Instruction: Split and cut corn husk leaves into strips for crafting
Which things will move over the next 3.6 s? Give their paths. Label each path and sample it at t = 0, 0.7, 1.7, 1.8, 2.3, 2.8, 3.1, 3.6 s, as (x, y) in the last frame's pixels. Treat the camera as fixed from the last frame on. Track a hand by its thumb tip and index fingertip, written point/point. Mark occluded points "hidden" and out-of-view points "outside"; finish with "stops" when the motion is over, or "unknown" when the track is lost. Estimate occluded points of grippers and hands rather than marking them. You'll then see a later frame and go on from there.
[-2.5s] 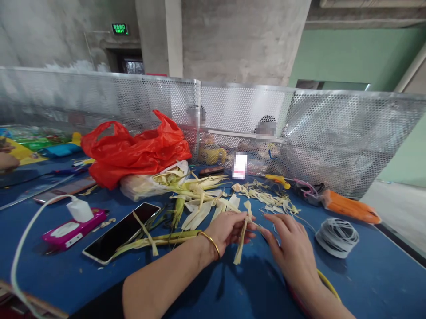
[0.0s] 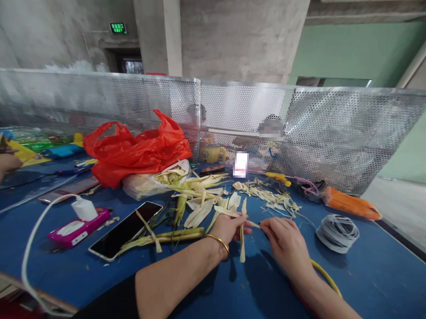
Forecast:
pale corn husk strips: (243, 223) (257, 219) (253, 223) (254, 233) (261, 255) (254, 250) (254, 251) (250, 234)
right hand: (265, 225)/(262, 232) (260, 226)/(257, 232) (264, 228)/(263, 235) (265, 226)/(262, 228) (263, 224)/(267, 231) (271, 224)/(270, 231) (271, 220)/(272, 230) (261, 237)/(258, 240)

